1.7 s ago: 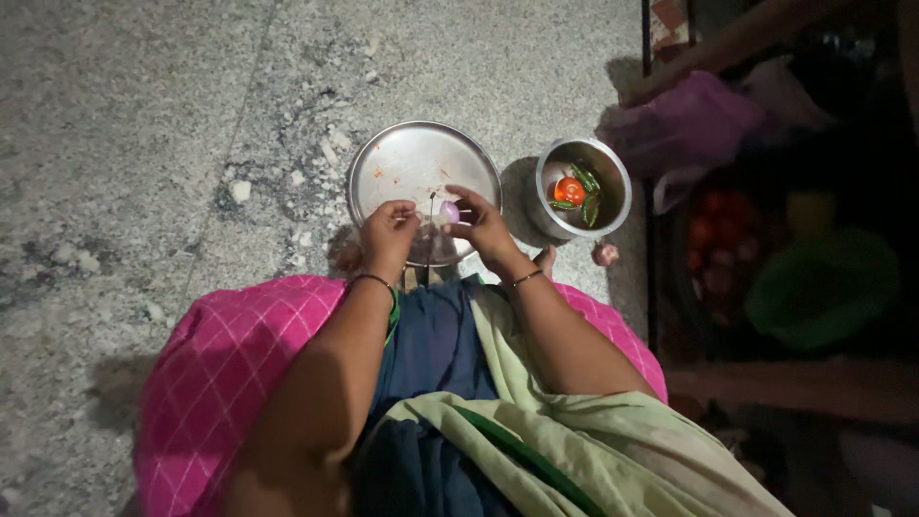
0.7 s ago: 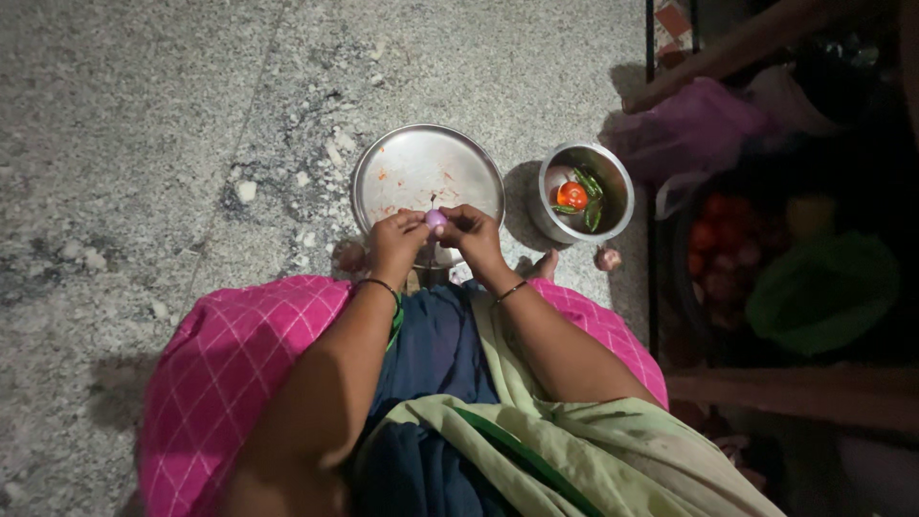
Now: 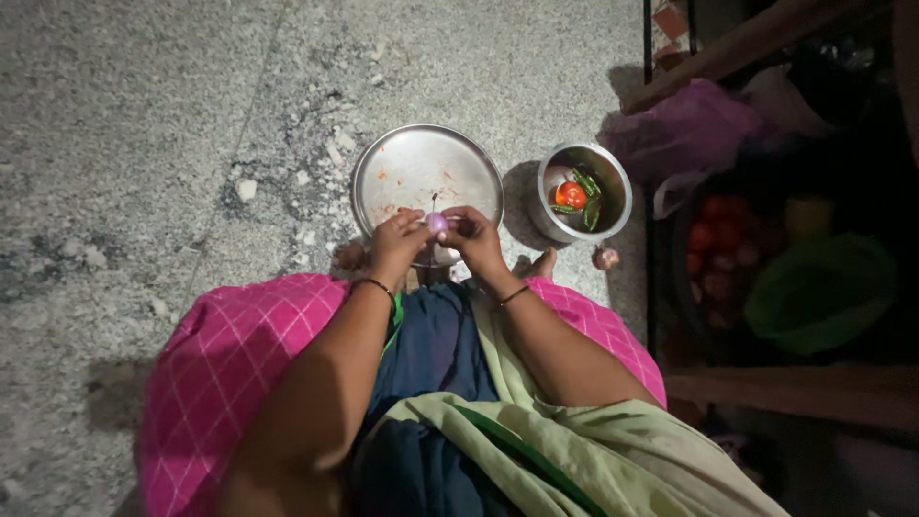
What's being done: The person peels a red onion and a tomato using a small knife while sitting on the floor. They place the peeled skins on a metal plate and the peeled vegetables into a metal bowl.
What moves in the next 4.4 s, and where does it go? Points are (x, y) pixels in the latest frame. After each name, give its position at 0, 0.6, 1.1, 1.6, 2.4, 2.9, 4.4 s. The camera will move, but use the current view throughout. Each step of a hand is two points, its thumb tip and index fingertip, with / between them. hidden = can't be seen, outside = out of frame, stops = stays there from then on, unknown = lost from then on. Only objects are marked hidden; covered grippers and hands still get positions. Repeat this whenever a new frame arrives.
peeled red onion piece: (437, 223) (430, 255) (429, 241) (411, 218) (443, 221) (435, 246) (433, 222)
left hand: (428, 231)/(425, 218) (426, 239)/(425, 241) (424, 224)/(412, 210) (414, 219)/(407, 200) (430, 219)/(432, 215) (428, 238)/(428, 234) (432, 218)/(427, 212)
right hand: (441, 236)/(444, 217) (437, 244)/(435, 239) (437, 235)/(435, 228) (476, 221)/(483, 213) (451, 224)/(446, 214) (444, 245)/(442, 243) (443, 225)/(438, 220)

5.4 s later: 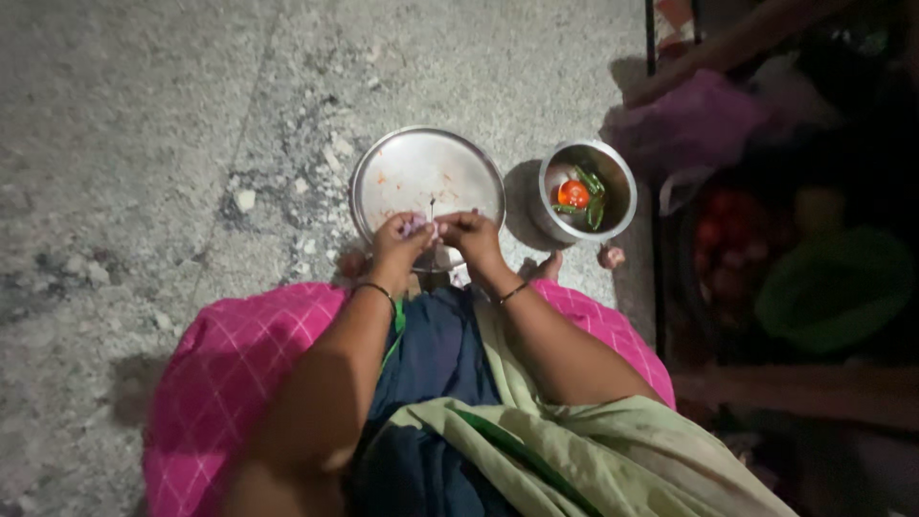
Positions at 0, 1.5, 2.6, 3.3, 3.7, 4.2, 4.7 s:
peeled red onion piece: (424, 225) hidden (443, 234) (434, 231) (437, 231) (434, 240) (438, 225)
right hand: (443, 229)/(439, 223) (477, 228)/(478, 227) (450, 232)/(447, 224) (443, 232)/(441, 226) (447, 233)/(442, 228) (441, 240)/(441, 237) (445, 229)/(440, 220)

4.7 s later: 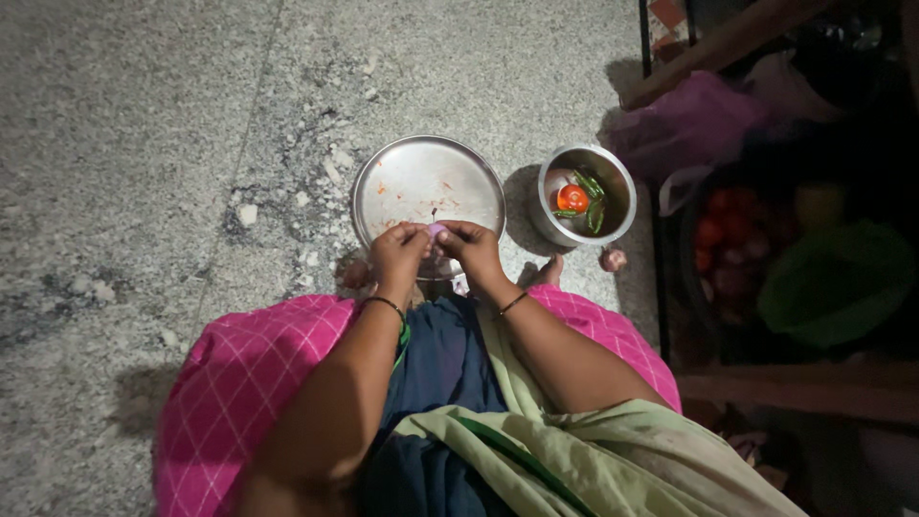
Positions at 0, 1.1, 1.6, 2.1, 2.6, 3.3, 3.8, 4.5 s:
left hand: (426, 232)/(428, 231) (418, 235)/(421, 233) (422, 241)/(425, 239) (425, 234)/(426, 230) (416, 244)/(415, 238) (390, 234)/(390, 223) (384, 230)/(384, 221) (413, 236)/(417, 226)
right hand: (442, 236)/(437, 226) (442, 239)/(434, 236) (437, 246)/(437, 246) (438, 235)/(437, 231) (445, 252)/(441, 249) (485, 259)/(493, 249) (475, 282)/(476, 270) (462, 281)/(461, 278)

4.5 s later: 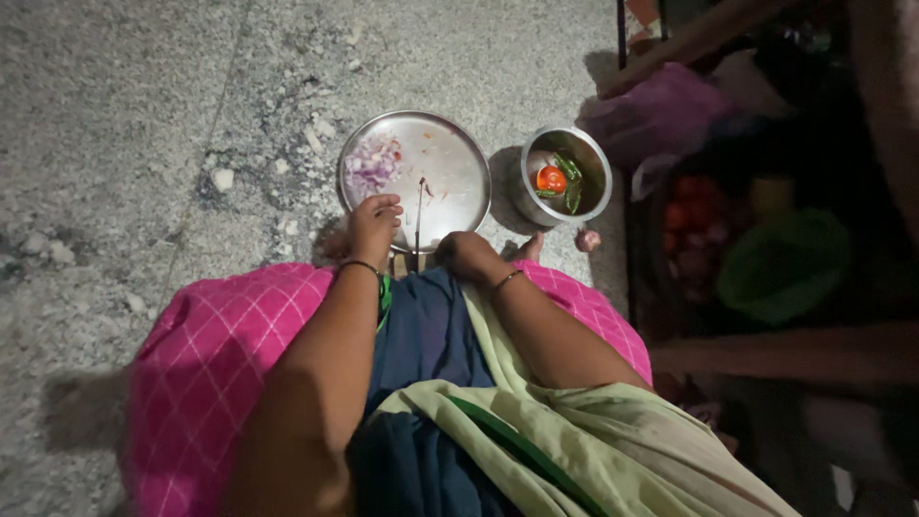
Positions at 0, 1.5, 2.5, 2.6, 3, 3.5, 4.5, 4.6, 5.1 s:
red tomato: (550, 180) (550, 180) (550, 180) (550, 180) hidden hidden (570, 149) (569, 150) (628, 131)
left hand: (392, 213)/(396, 203) (384, 213)/(390, 208) (391, 214)/(402, 208) (393, 211)/(404, 203) (402, 197)/(409, 188) (403, 197)/(410, 187) (402, 201)/(407, 192) stops
right hand: (442, 260)/(440, 258) (466, 214)/(470, 211) (551, 175)/(547, 160) (554, 172)/(553, 163) (528, 180)/(523, 175) (506, 178)/(506, 170) (558, 148)/(557, 143) (556, 162)/(556, 140) (635, 112)/(626, 103)

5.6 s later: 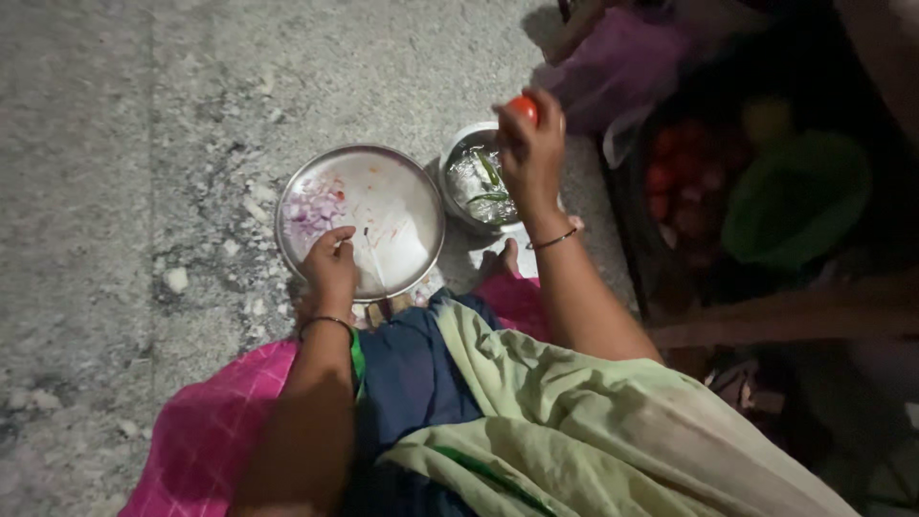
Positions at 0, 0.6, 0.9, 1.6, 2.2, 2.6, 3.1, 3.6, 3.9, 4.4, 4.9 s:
red tomato: (521, 112) (456, 182) (370, 233) (368, 241) (377, 251) (345, 224) (337, 231) (345, 231) (350, 232) (370, 233) (373, 234)
red tomato half: hidden hidden hidden hidden hidden (387, 214) (383, 221) (407, 228) (405, 228) (401, 230) (397, 231)
left hand: (347, 245)/(350, 233) (343, 249)/(344, 238) (348, 238)/(362, 233) (363, 247)/(358, 227) (368, 242)/(363, 230) (343, 244)/(338, 221) (313, 230)/(330, 213) (323, 234)/(332, 216) (360, 241)/(338, 215) (351, 239)/(351, 231) (356, 240)/(357, 235)
right hand: (497, 143)/(500, 124) (446, 176)/(444, 165) (366, 247)/(360, 214) (371, 253)/(370, 221) (383, 249)/(380, 228) (392, 224)/(390, 195) (395, 240)/(389, 209) (413, 236)/(413, 223) (381, 229)/(379, 217) (378, 239)/(370, 215) (376, 241)/(370, 217)

